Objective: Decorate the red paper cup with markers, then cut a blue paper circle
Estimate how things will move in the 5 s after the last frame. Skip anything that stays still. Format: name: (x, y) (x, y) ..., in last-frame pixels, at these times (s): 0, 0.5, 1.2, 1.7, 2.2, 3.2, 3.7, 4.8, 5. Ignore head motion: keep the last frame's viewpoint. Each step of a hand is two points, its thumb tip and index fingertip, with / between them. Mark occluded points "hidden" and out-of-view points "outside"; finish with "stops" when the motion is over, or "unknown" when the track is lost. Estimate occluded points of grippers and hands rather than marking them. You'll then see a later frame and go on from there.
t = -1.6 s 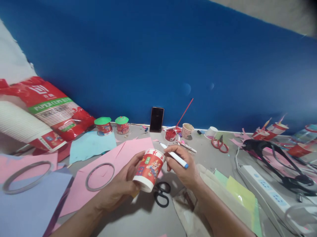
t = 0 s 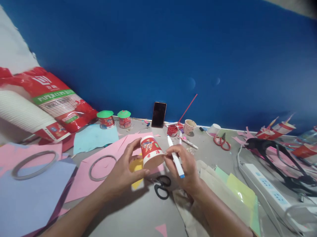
red printed paper cup: (152, 153) (144, 153) (144, 162) (145, 163) (145, 163) (146, 165) (147, 164) (148, 166) (148, 167)
white marker with blue end: (176, 157) (182, 162) (172, 168) (171, 168) (170, 168) (170, 169) (173, 166) (171, 168) (170, 169)
left hand: (152, 168)/(143, 140) (147, 164)/(139, 139) (149, 172)/(148, 146) (149, 173)/(149, 147) (148, 173)/(148, 148) (149, 175)/(150, 149) (150, 174)/(150, 147) (152, 176)/(153, 150) (153, 176)/(154, 150)
right hand: (167, 155)/(165, 157) (171, 158)/(164, 157) (159, 166)/(160, 173) (161, 167)/(160, 174) (160, 167)/(160, 175) (159, 168)/(159, 176) (162, 165)/(163, 172) (159, 167)/(159, 175) (159, 169)/(159, 177)

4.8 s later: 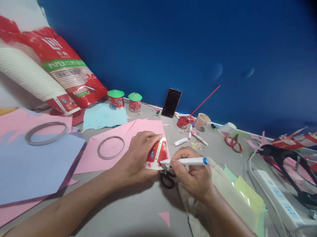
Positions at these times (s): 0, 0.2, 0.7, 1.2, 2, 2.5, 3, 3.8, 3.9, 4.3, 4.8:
red printed paper cup: (157, 154) (157, 155) (157, 155) (158, 155) (158, 153) (158, 153) (158, 152) (154, 148) (154, 148) (155, 149) (155, 150)
white marker with blue end: (186, 161) (184, 161) (183, 163) (184, 163) (188, 160) (189, 160) (192, 158) (188, 156) (187, 157) (184, 162) (183, 161)
left hand: (160, 164)/(165, 138) (161, 165)/(165, 139) (158, 165)/(164, 140) (159, 166)/(165, 140) (158, 164)/(164, 137) (159, 164)/(164, 137) (158, 162)/(163, 135) (160, 159)/(156, 132) (159, 159)/(157, 133) (158, 160)/(158, 134) (159, 160)/(159, 134)
right hand: (172, 158)/(172, 166) (171, 159)/(171, 168) (171, 160)/(171, 169) (173, 159)/(173, 168) (175, 158)/(176, 166) (176, 158)/(177, 166) (178, 155)/(178, 162) (176, 156)/(175, 159) (175, 157)/(174, 160) (172, 159)/(171, 165) (171, 160)/(169, 165)

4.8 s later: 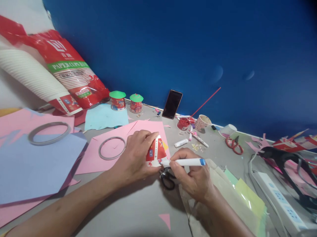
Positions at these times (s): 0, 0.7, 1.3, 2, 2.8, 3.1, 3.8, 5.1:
red printed paper cup: (156, 151) (158, 151) (160, 149) (161, 151) stops
white marker with blue end: (184, 163) (187, 165) (197, 157) (195, 161) (196, 160) (198, 161) stops
right hand: (172, 161)/(171, 166) (177, 161)/(174, 167) (184, 156)/(183, 161) (183, 159)/(183, 165) (183, 158)/(183, 164) (185, 157)/(185, 163) (186, 159)/(187, 165) (188, 160)/(189, 167)

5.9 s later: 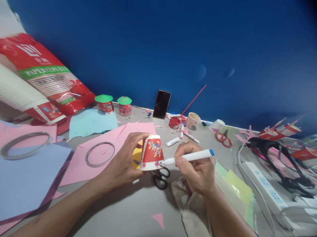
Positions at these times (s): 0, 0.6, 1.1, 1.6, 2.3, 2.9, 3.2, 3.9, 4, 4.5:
red printed paper cup: (152, 153) (153, 153) (153, 153) (153, 154) (153, 154) (153, 155) (153, 153) (154, 153) (153, 153) (146, 148)
white marker with blue end: (188, 157) (185, 159) (186, 159) (188, 158) (189, 158) (191, 156) (196, 151) (173, 146) (170, 145) (177, 147)
left hand: (149, 162)/(152, 136) (149, 162)/(152, 136) (149, 162)/(152, 137) (150, 163)/(153, 137) (150, 163)/(153, 137) (150, 163)/(154, 138) (149, 162)/(151, 136) (156, 177)/(149, 135) (154, 176)/(148, 133) (148, 161)/(147, 135)
right hand: (176, 157)/(176, 162) (174, 160)/(175, 165) (175, 160)/(175, 166) (176, 159)/(177, 165) (177, 157)/(177, 163) (178, 155)/(179, 161) (181, 149)/(179, 150) (154, 176)/(162, 135) (153, 174)/(160, 136) (164, 155)/(165, 138)

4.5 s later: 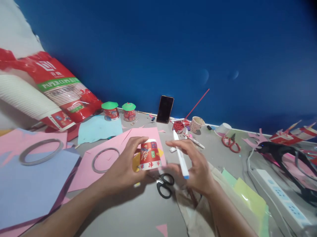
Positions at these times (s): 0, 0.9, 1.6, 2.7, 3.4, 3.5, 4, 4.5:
red printed paper cup: (150, 155) (149, 159) (150, 160) (152, 163) (151, 165) (151, 166) (151, 167) (150, 169)
white marker with blue end: (181, 155) (180, 173) (181, 174) (183, 172) (181, 175) (181, 175) (180, 176) (178, 178)
left hand: (152, 168)/(150, 141) (146, 171)/(151, 142) (147, 172)/(152, 144) (152, 176)/(155, 147) (152, 177)/(157, 149) (152, 179)/(157, 149) (153, 181)/(158, 151) (154, 186)/(159, 153)
right hand: (167, 163)/(168, 145) (167, 172)/(164, 176) (168, 172)/(165, 179) (170, 170)/(167, 177) (168, 172)/(165, 179) (167, 173)/(164, 180) (166, 174)/(164, 182) (164, 178)/(161, 186)

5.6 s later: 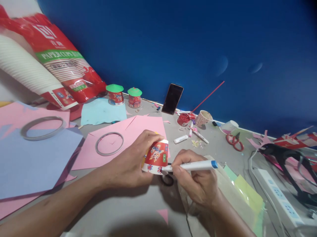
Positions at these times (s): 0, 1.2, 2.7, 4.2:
white marker with blue end: (190, 167) (193, 166) (197, 163) (200, 158)
left hand: (159, 172)/(167, 143) (159, 170)/(167, 140) (152, 165)/(165, 137) (156, 165)/(163, 137)
right hand: (176, 166)/(175, 176) (179, 166)/(179, 177) (181, 160)/(179, 169) (185, 156)/(184, 165)

